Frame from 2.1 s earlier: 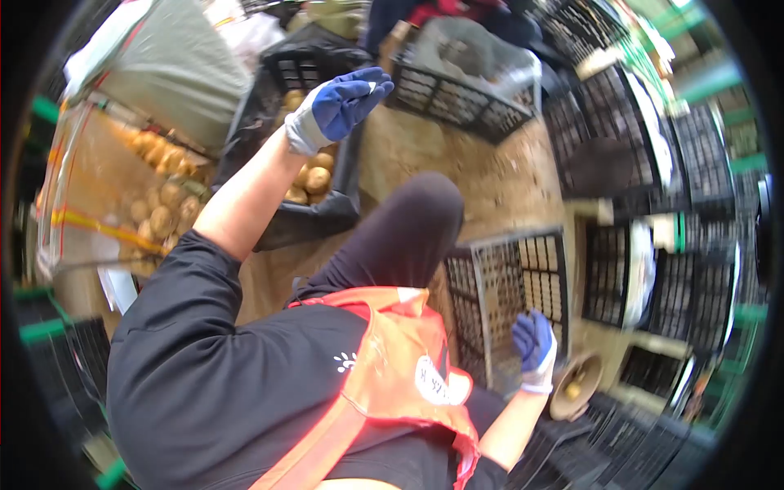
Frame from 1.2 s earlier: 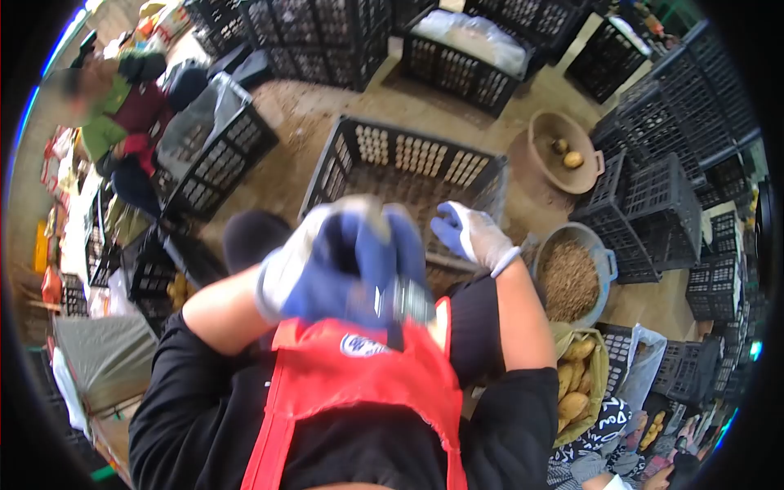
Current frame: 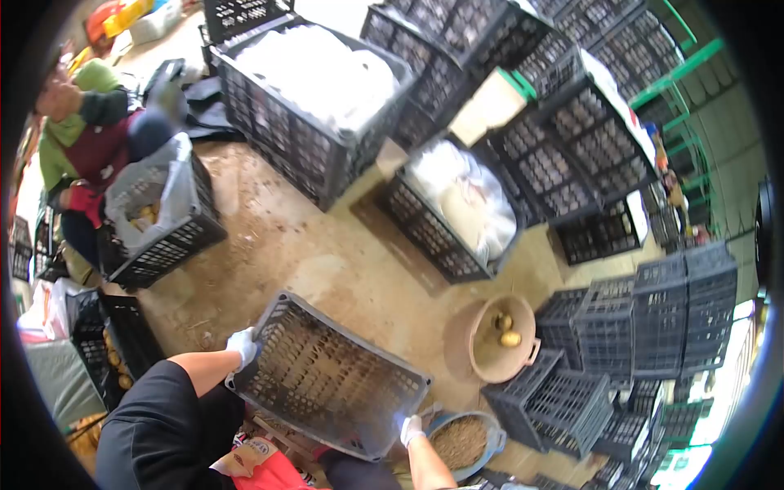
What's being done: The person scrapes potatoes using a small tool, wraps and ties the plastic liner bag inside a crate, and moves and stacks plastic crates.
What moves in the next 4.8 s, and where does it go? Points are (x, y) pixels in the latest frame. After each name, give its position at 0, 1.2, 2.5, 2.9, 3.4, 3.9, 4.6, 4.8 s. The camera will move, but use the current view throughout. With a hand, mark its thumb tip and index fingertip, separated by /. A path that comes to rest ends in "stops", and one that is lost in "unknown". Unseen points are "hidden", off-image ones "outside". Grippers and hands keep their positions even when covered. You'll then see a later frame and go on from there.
empty black plastic crate: (331, 374) outside (349, 14) stops
blue and gray work glove: (243, 348) (78, 356) outside outside (536, 305) (554, 399) (606, 302) (603, 323)
left hand: (260, 341)/(258, 333) (90, 345)/(88, 337) outside outside unknown
right hand: (411, 420)/(405, 409) outside outside/(214, 11) outside/(339, 28) (585, 275)/(562, 294) (584, 386)/(572, 396) (634, 292)/(620, 310) (631, 308)/(618, 327)

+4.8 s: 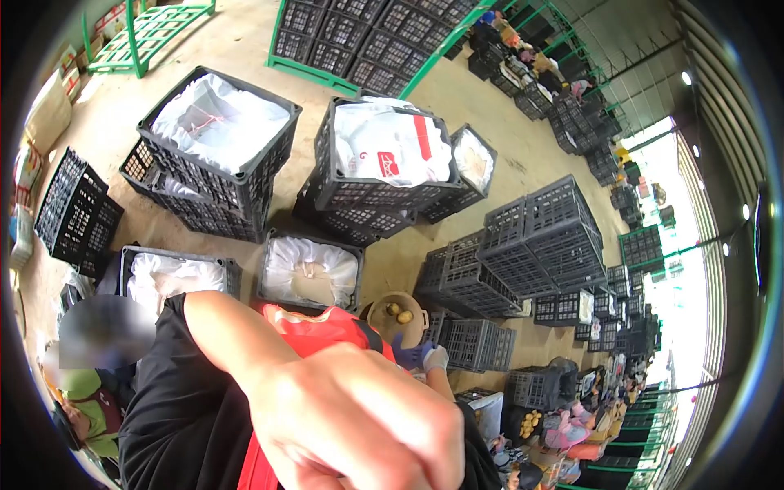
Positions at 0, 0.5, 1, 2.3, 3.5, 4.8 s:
black crate with red-printed white liner: (390, 152) (390, 152) (390, 152) (390, 152) (398, 180) (298, 443)
small silver foil packet: (430, 316) (399, 227) (319, 205) hidden (519, 166) (519, 166)
blue and gray work glove: (412, 355) (413, 311) (433, 270) (461, 200) hidden hidden
left hand: outside (381, 185)/(394, 191) (358, 193)/(353, 185) (532, 129)/(535, 127) (353, 170)/(345, 191) outside
right hand: (430, 340)/(430, 347) (427, 289)/(429, 296) (440, 248)/(441, 255) (475, 185)/(470, 187) (430, 137)/(426, 142) (272, 353)/(273, 354)

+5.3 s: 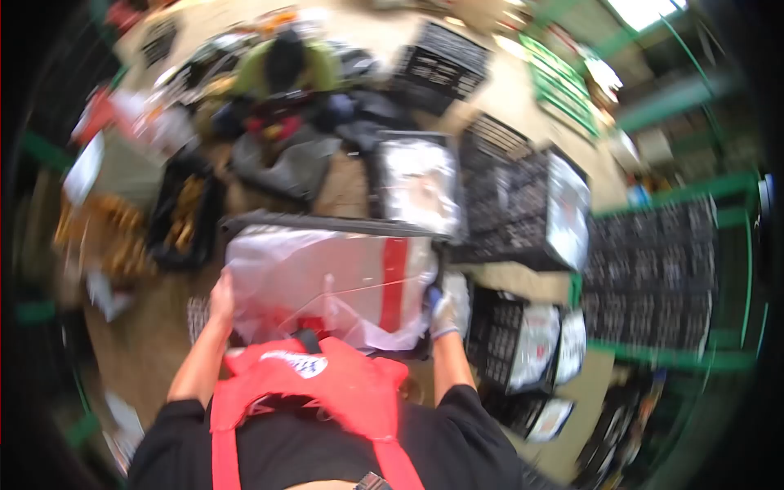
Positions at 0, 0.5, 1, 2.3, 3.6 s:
black crate with red-printed white liner: (333, 284) (341, 291) (252, 297) (314, 291) (198, 329)
small silver foil packet: (372, 483) (372, 483) (372, 483) (372, 483) (254, 317)
blue and gray work glove: (434, 300) (399, 351) (291, 393) (324, 358) (269, 339)
left hand: (225, 270)/(234, 271) (264, 209)/(268, 221) (249, 196)/(253, 207) (317, 250)/(307, 251) (189, 329)/(191, 326)
right hand: (431, 287)/(426, 287) (402, 345)/(408, 342) (308, 391)/(309, 388) (332, 353)/(331, 348) (279, 340)/(282, 344)

